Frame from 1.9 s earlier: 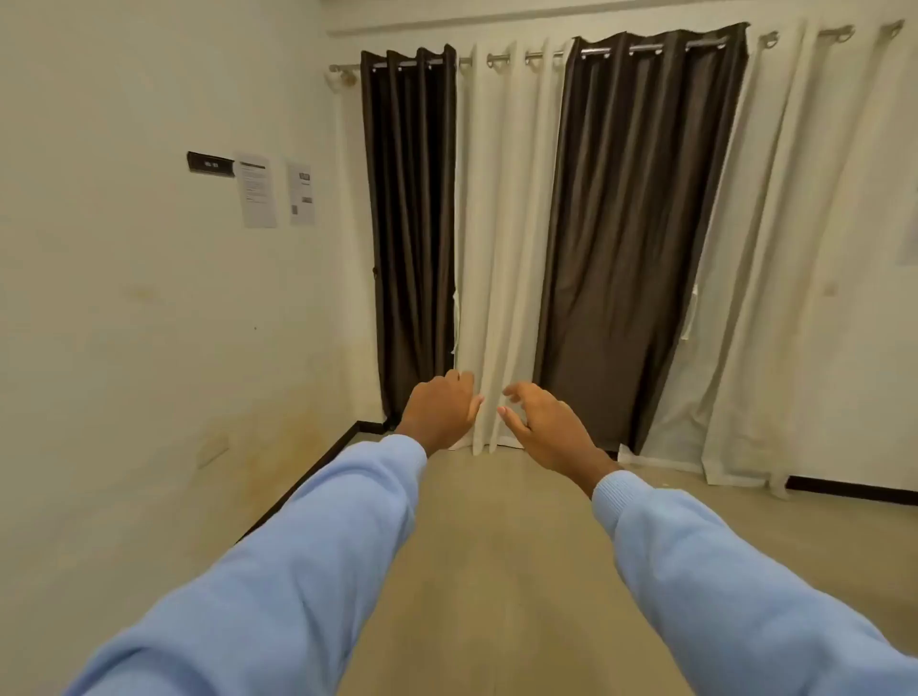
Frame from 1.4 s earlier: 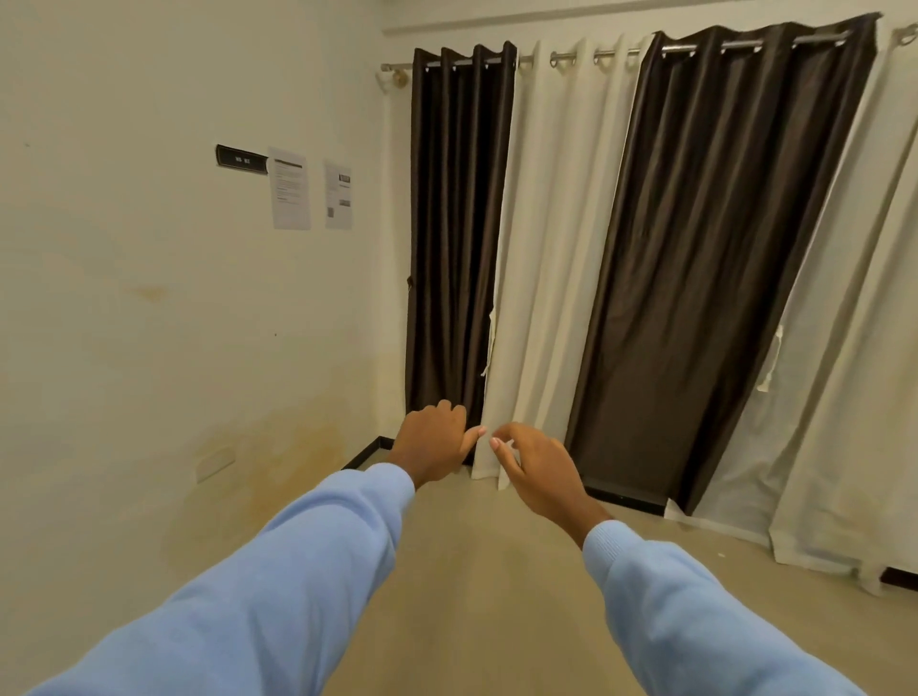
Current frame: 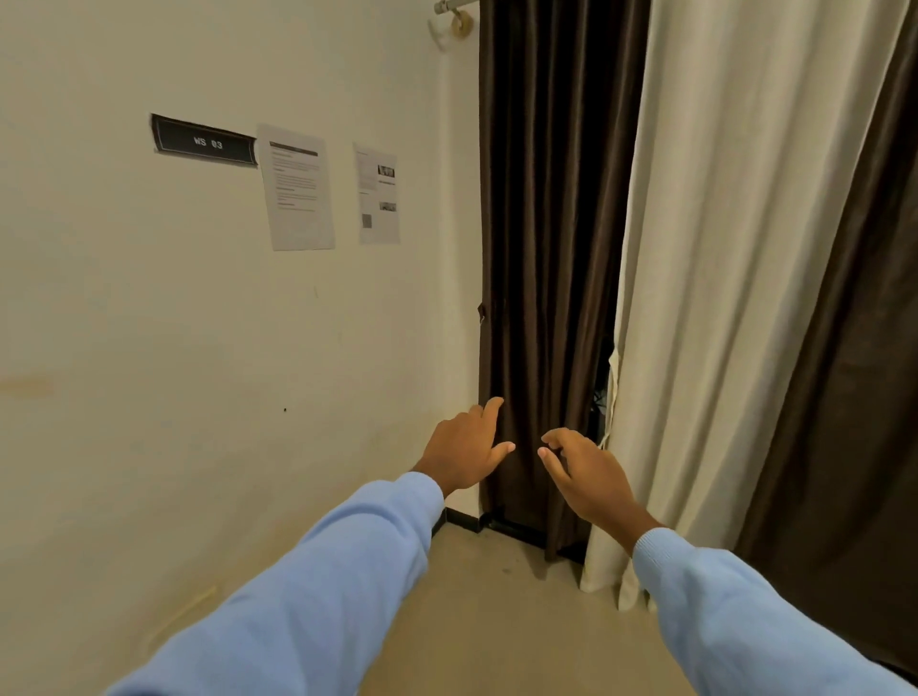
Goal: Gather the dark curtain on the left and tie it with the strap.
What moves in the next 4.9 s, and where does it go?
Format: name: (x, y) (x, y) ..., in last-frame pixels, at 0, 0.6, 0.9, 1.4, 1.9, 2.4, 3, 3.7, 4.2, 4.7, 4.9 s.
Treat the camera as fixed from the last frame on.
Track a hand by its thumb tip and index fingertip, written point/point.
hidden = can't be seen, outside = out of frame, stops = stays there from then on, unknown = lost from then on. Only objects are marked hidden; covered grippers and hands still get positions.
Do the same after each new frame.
dark brown curtain: (552, 273) (552, 273) (552, 273) (552, 273) (552, 273) (510, 286) (514, 296) (515, 299) (516, 301) (518, 294) (515, 292)
left hand: (513, 438)/(499, 392) (489, 372)/(481, 348) (484, 356)/(481, 336) (493, 358)/(495, 347) (493, 327)/(496, 326) (493, 312)/(483, 307) (499, 312)/(494, 310) (497, 319)/(496, 314) (500, 327)/(502, 320) (506, 323)/(508, 321) (504, 326)/(507, 325)
right hand: (542, 448)/(545, 439) (519, 389)/(521, 382) (507, 363)/(508, 356) (515, 345)/(516, 339) (522, 327)/(535, 316) (521, 323)/(526, 315) (515, 324)/(530, 315) (521, 335)/(522, 328) (522, 334)/(525, 320) (509, 338)/(518, 317) (504, 336)/(509, 322)

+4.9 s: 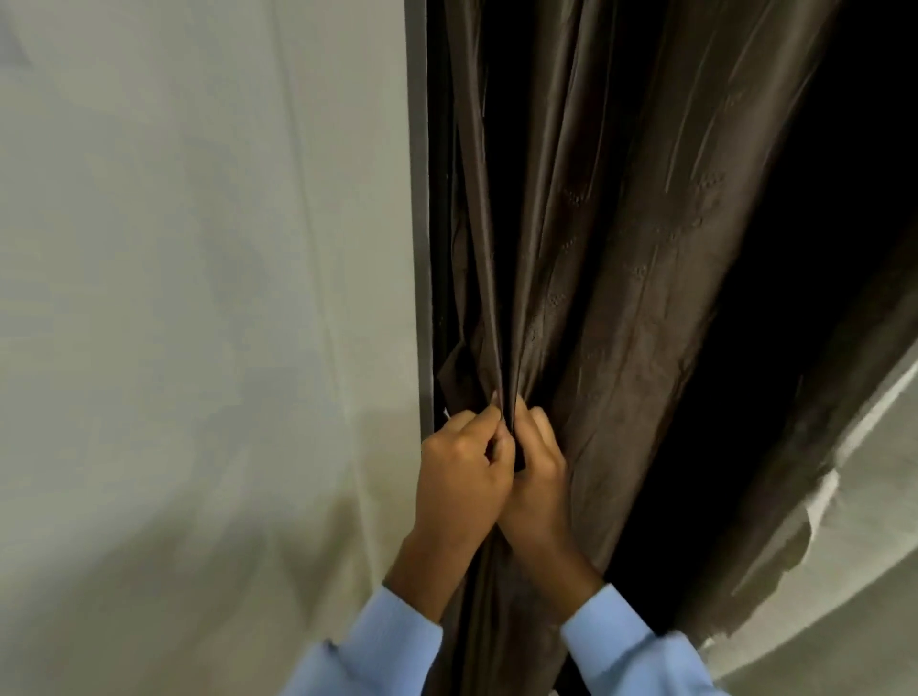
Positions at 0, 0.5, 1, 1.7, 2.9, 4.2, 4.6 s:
dark brown curtain: (610, 380) (603, 380) (574, 395) (624, 355) (586, 346) (585, 362) (609, 357)
left hand: (497, 423)/(504, 416) (518, 421)/(511, 450) (464, 418)/(464, 447) (458, 402)/(462, 436) (478, 397)/(475, 431) (476, 376)/(459, 407) (444, 357)/(443, 380)
right hand: (492, 440)/(509, 388) (483, 452)/(468, 444) (511, 480)/(503, 454) (577, 390)/(659, 363) (509, 418)/(507, 394) (476, 418)/(464, 409) (603, 434)/(633, 405)

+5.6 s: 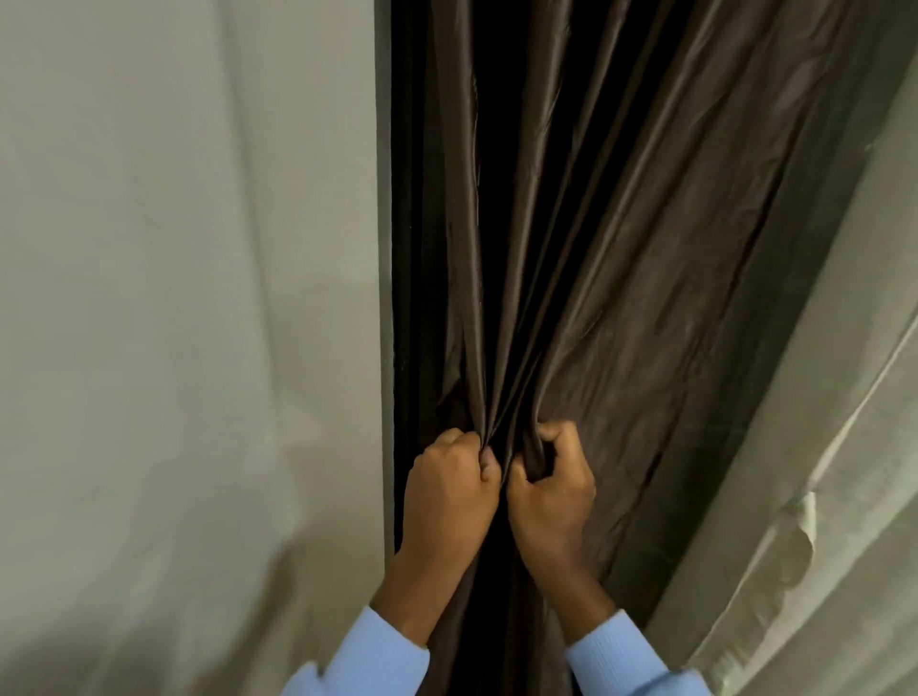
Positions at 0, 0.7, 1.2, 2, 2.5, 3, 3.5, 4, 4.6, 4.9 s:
dark brown curtain: (559, 387) (549, 390) (539, 393) (553, 398) (559, 390) (557, 388) (528, 387) (526, 389) (524, 385) (525, 382)
brown strap with white tips: (452, 406) (452, 406) (452, 406) (452, 406) (452, 406) (452, 406) (452, 406) (452, 406) (452, 406) (475, 451)
left hand: (481, 446)/(476, 472) (487, 442)/(479, 462) (486, 434)/(483, 457) (496, 428)/(490, 458) (490, 430)/(482, 457) (516, 422)/(509, 444) (525, 440)/(519, 452) (533, 444)/(524, 463) (558, 475)/(521, 445) (461, 436)/(468, 429)
right hand: (522, 454)/(525, 444) (549, 437)/(562, 419) (506, 452)/(503, 444) (496, 471)/(484, 447) (632, 434)/(669, 421) (634, 463)/(626, 458) (528, 458)/(530, 432) (547, 461)/(536, 439) (496, 428)/(508, 404) (524, 427)/(531, 394)

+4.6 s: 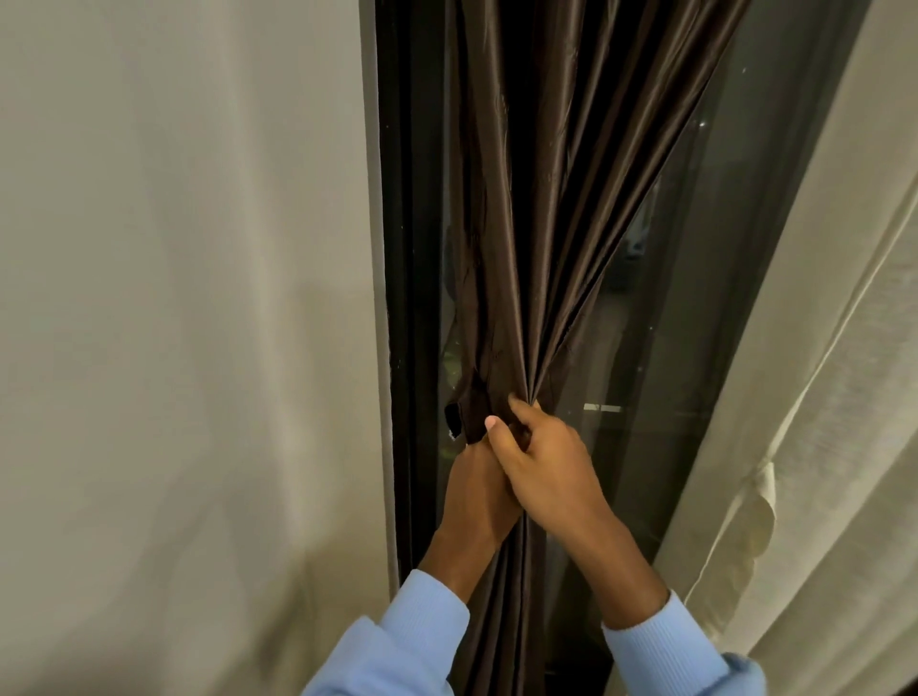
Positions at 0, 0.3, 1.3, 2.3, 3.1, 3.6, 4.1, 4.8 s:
dark brown curtain: (519, 373) (518, 371) (511, 369) (510, 376) (519, 383) (517, 380) (501, 357) (508, 339)
brown strap with white tips: (470, 410) (486, 421) (534, 413) (519, 422) (523, 435) (530, 425) (507, 448) (500, 446)
left hand: (555, 457)/(518, 431) (461, 424)/(467, 417) (542, 431)/(528, 451) (462, 373)/(483, 382) unknown
right hand: (495, 414)/(505, 392) (521, 412)/(527, 382) (532, 448)/(517, 450) (513, 421)/(515, 405) (515, 448)/(520, 431) (530, 437)/(539, 457) (500, 432)/(513, 458) (498, 435)/(504, 440)

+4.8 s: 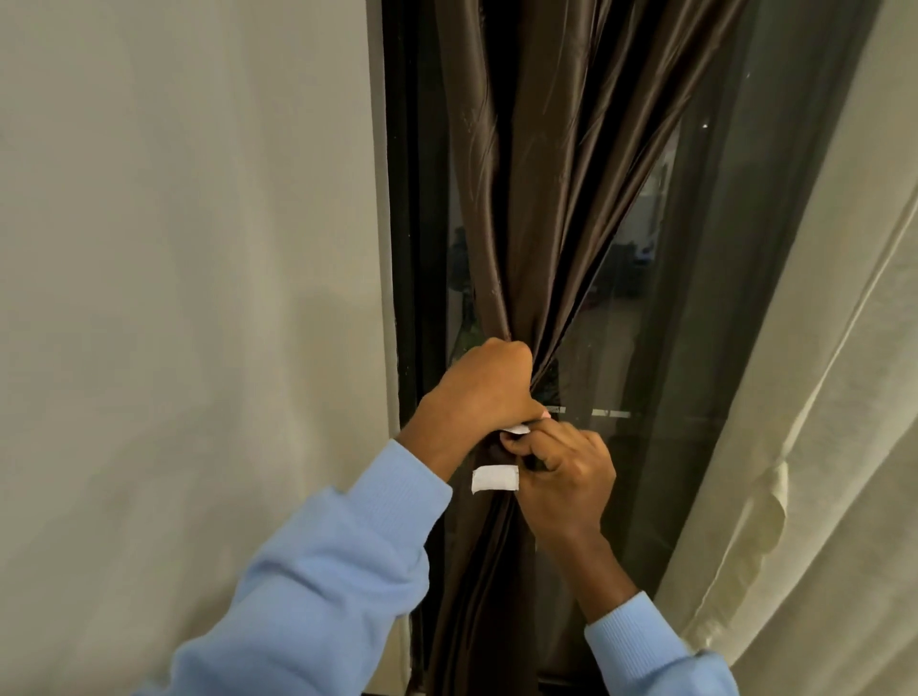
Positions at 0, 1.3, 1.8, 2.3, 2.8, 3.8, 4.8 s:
brown strap with white tips: (509, 451) (516, 412) (515, 398) (510, 387) (528, 385) (516, 382) (519, 374)
left hand: (546, 405)/(515, 390) (515, 398)/(521, 391) (504, 403)/(515, 385) (509, 405)/(502, 396) (519, 380)/(509, 374) (504, 367)/(500, 370) (516, 348)/(505, 353)
right hand: (507, 440)/(513, 445) (516, 446)/(501, 426) (527, 398)/(513, 387) (514, 377)/(529, 367) (529, 379)/(520, 373) (535, 376)/(519, 376) (520, 370)/(529, 364)

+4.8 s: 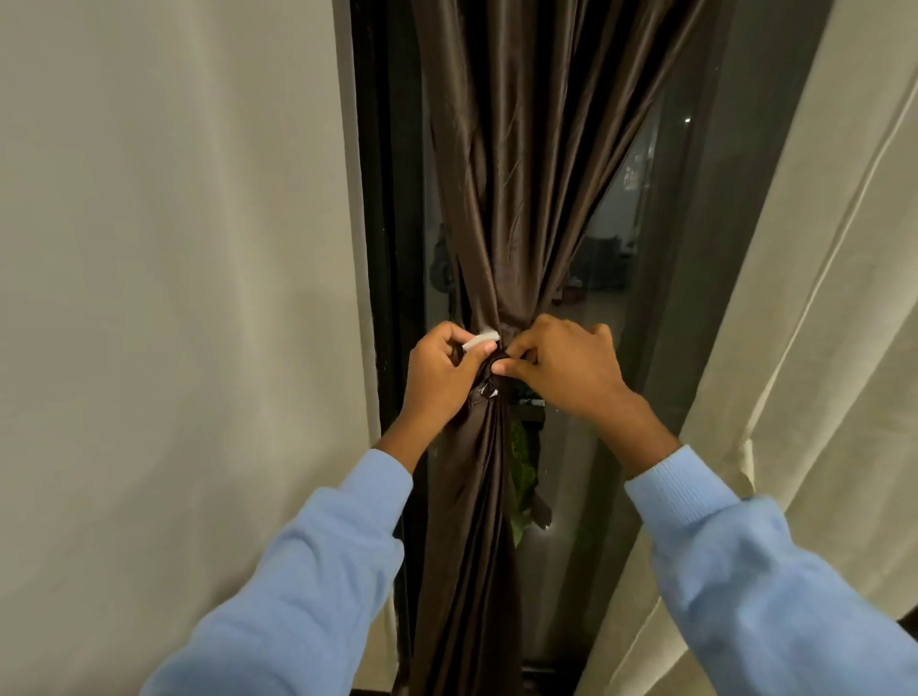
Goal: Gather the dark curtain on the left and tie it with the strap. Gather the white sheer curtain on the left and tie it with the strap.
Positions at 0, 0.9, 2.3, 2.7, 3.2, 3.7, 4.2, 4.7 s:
dark brown curtain: (509, 316) (509, 316) (509, 316) (509, 316) (482, 352) (491, 343) (495, 348) (500, 334)
left hand: (488, 341)/(478, 346) (489, 345)/(478, 350) (468, 327)/(457, 344) (474, 329)/(467, 338) (476, 428)/(484, 451) (481, 447)/(485, 456) (495, 485)/(463, 447) (604, 535)/(612, 531)
right hand: (492, 362)/(502, 357) (501, 389)/(494, 386) (503, 380)/(504, 365) (494, 403)/(495, 387) (492, 443)/(476, 435) (488, 462)/(489, 438) (500, 500)/(516, 477) (614, 535)/(612, 516)

